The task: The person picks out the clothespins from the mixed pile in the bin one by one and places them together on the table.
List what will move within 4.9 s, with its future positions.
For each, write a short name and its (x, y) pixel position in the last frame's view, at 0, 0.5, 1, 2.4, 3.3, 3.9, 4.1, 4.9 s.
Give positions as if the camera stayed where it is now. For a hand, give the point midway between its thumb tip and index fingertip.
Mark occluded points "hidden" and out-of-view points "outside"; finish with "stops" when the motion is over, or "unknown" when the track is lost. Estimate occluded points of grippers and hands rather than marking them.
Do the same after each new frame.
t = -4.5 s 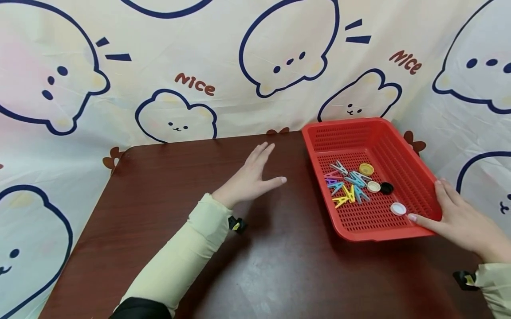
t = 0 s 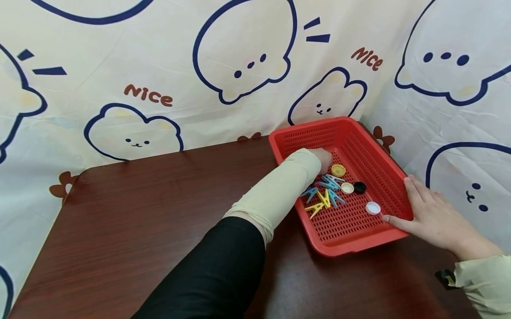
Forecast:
pale gray-blue clothespin: hidden (332, 160) (330, 144) (292, 138) (251, 175) (237, 182) (238, 184) (245, 184)

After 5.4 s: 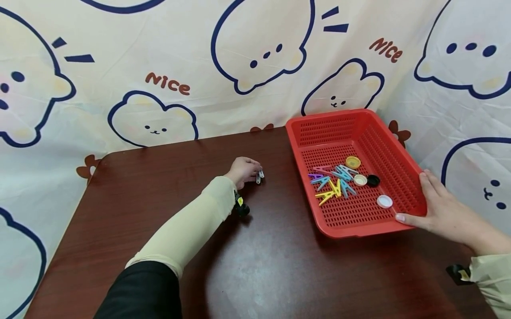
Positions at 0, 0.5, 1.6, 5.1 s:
left hand: (256, 166) (256, 165) (291, 124) unknown

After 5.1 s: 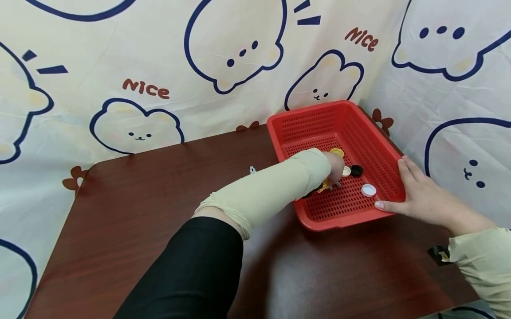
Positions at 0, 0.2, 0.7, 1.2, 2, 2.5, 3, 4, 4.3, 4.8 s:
yellow clothespin: hidden (331, 181) (334, 147) (314, 135) (268, 135) (245, 149) (233, 163) (236, 175) stops

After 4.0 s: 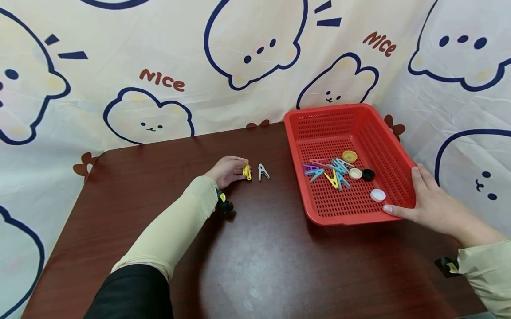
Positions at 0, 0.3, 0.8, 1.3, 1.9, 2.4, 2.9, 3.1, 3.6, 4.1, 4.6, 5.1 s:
left hand: (242, 162) (245, 164) (246, 164) (244, 161) (256, 135) (300, 123) (353, 134) (360, 139) (349, 158) (346, 179) (348, 184) (349, 177)

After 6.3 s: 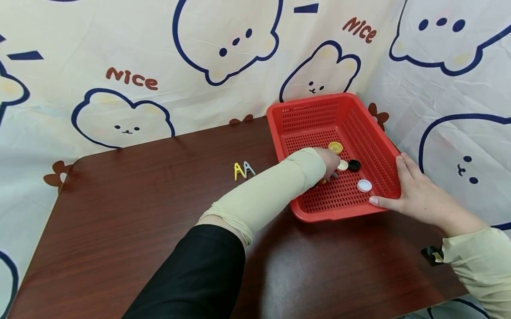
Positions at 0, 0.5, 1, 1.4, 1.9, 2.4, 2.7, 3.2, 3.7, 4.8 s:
yellow clothespin: (323, 181) (323, 180) (322, 179) (321, 178) (331, 174) (337, 162) (336, 152) (320, 147) (307, 142) (260, 144)

